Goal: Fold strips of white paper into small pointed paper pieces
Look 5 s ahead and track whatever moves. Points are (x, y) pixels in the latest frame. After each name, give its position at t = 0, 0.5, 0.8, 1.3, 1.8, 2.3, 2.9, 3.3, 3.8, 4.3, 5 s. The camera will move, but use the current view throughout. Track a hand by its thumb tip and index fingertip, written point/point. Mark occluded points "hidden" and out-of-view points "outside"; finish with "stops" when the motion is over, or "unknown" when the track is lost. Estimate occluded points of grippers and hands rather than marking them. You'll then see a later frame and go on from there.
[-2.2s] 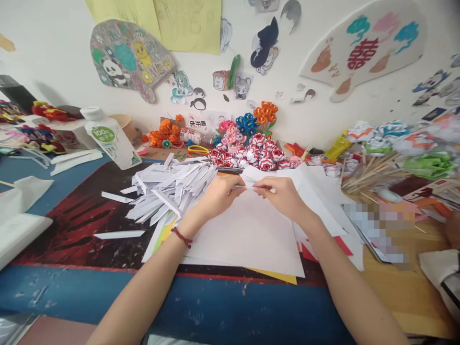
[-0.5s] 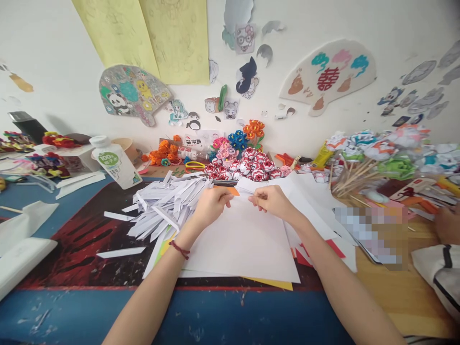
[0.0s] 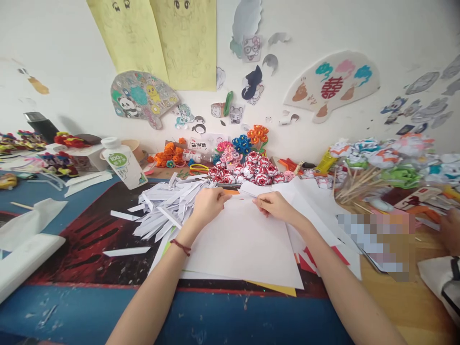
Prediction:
narrow folded white paper piece: (244, 197) (244, 204) (245, 203) (227, 184) hidden hidden hidden hidden hidden hidden hidden
white paper strip: (251, 189) (251, 189) (251, 189) (251, 189) (251, 189) (251, 189) (253, 192) (254, 191) (236, 191) (235, 204) (238, 207)
left hand: (230, 195)/(225, 203) (239, 204)/(234, 213) (238, 203)/(234, 212) (220, 185)/(222, 189) (208, 184)/(214, 175) (219, 194)/(223, 194) (218, 194)/(223, 194) (220, 196)/(224, 197) (238, 191)/(238, 195) (232, 195)/(230, 201) (231, 204)/(234, 194)
right hand: (254, 200)/(263, 211) (248, 207)/(248, 212) (252, 206)/(252, 210) (261, 195)/(261, 198) (261, 198)/(261, 187) (262, 196)/(263, 184) (265, 189)/(266, 182) (267, 186)/(267, 181) (256, 196)/(240, 198) (245, 203)/(244, 206) (241, 202)/(241, 208)

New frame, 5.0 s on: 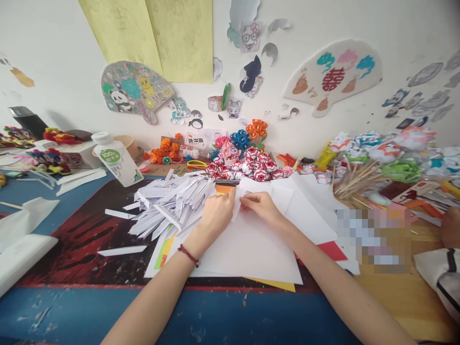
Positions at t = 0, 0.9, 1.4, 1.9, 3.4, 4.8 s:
white paper strip: (236, 204) (242, 196) (240, 196) (240, 198) (242, 203) (241, 204)
left hand: (229, 201)/(233, 190) (244, 198)/(246, 183) (239, 191)/(241, 190) (240, 192)/(243, 191) (241, 189)/(242, 192) (243, 191)/(240, 195)
right hand: (240, 199)/(240, 205) (247, 190)/(246, 201) (244, 194)/(242, 204) (246, 193)/(245, 193) (248, 193)/(247, 196) (249, 193)/(248, 201)

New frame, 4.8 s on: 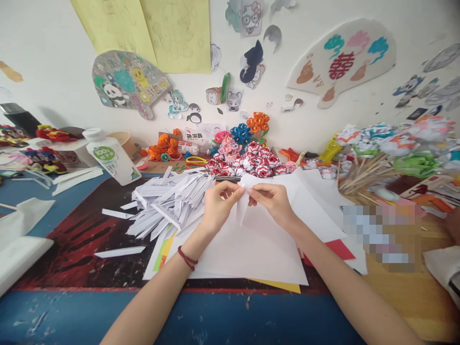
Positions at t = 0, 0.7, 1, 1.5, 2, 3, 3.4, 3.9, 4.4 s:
white paper strip: (242, 203) (243, 209) (239, 213) (247, 210) (257, 195) (261, 187) (260, 191) (249, 202) (245, 206)
left hand: (244, 188)/(242, 193) (245, 189)/(245, 193) (247, 190)/(245, 197) (249, 190)/(247, 200) (254, 196)/(248, 206) (253, 193)/(248, 209) (244, 191)/(245, 198) (242, 191)/(243, 195) (233, 189)/(234, 193)
right hand: (251, 190)/(250, 199) (249, 194)/(249, 201) (247, 196)/(248, 206) (251, 189)/(250, 200) (265, 179)/(262, 186) (268, 178)/(253, 172) (257, 186)/(248, 180) (245, 201)/(247, 203) (241, 201)/(238, 205)

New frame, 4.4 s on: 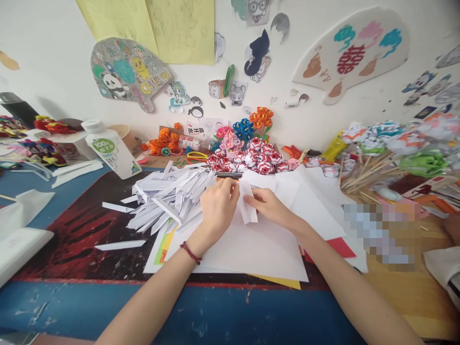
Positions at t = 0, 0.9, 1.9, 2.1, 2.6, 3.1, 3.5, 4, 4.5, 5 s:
white paper strip: (247, 202) (255, 198) (253, 200) (254, 202) (255, 203) (255, 205) stops
left hand: (236, 185)/(236, 189) (245, 182)/(243, 186) (243, 183)/(240, 188) (246, 184)/(243, 189) (247, 184)/(245, 188) (246, 184)/(244, 189) (248, 187)/(245, 191) (249, 186)/(244, 191) (250, 189)/(246, 191) (245, 187)/(244, 192)
right hand: (243, 197)/(240, 202) (249, 190)/(254, 202) (250, 190)/(254, 204) (247, 192)/(253, 202) (249, 194)/(249, 203) (248, 195)/(250, 204) (249, 195)/(252, 205) (249, 196)/(248, 204) (249, 196)/(250, 206) (249, 195)/(255, 206)

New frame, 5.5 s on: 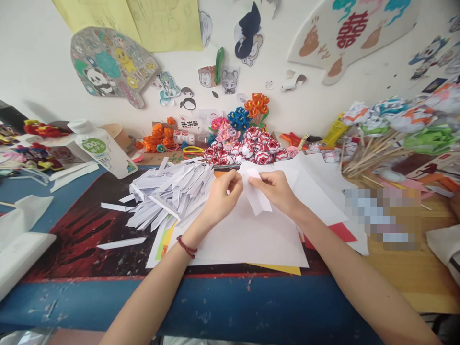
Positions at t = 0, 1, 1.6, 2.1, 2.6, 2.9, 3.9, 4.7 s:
white paper strip: (256, 191) (245, 163) (251, 163) (251, 164) (246, 167) (247, 166) (249, 162) (249, 162)
left hand: (242, 182)/(241, 188) (236, 173)/(228, 177) (247, 183)/(244, 190) (236, 185)/(247, 185) (241, 190)/(249, 191) (244, 187)/(247, 190) (243, 180)/(239, 179) (240, 179)/(242, 182)
right hand: (250, 180)/(260, 192) (249, 180)/(242, 178) (250, 177)/(251, 187) (252, 178)/(257, 190) (251, 183)/(256, 194) (251, 181)/(254, 193) (248, 183)/(244, 187) (248, 183)/(245, 187)

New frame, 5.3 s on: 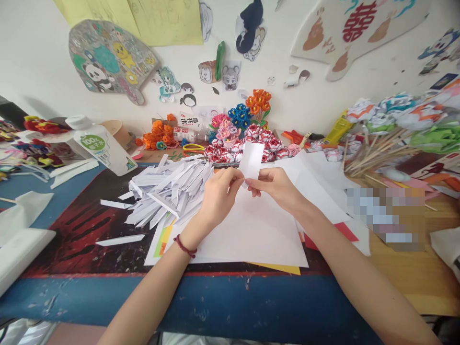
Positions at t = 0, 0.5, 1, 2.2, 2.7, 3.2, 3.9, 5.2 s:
white paper strip: (250, 163) (251, 163) (256, 159) (256, 159) (255, 163) (249, 169) (246, 189) (251, 186)
left hand: (241, 179)/(242, 182) (243, 181)/(243, 184) (252, 182)/(246, 187) (249, 182)/(246, 184) (240, 173)/(240, 186) (242, 176)/(239, 181) (234, 176)/(233, 177) (242, 173)/(238, 179)

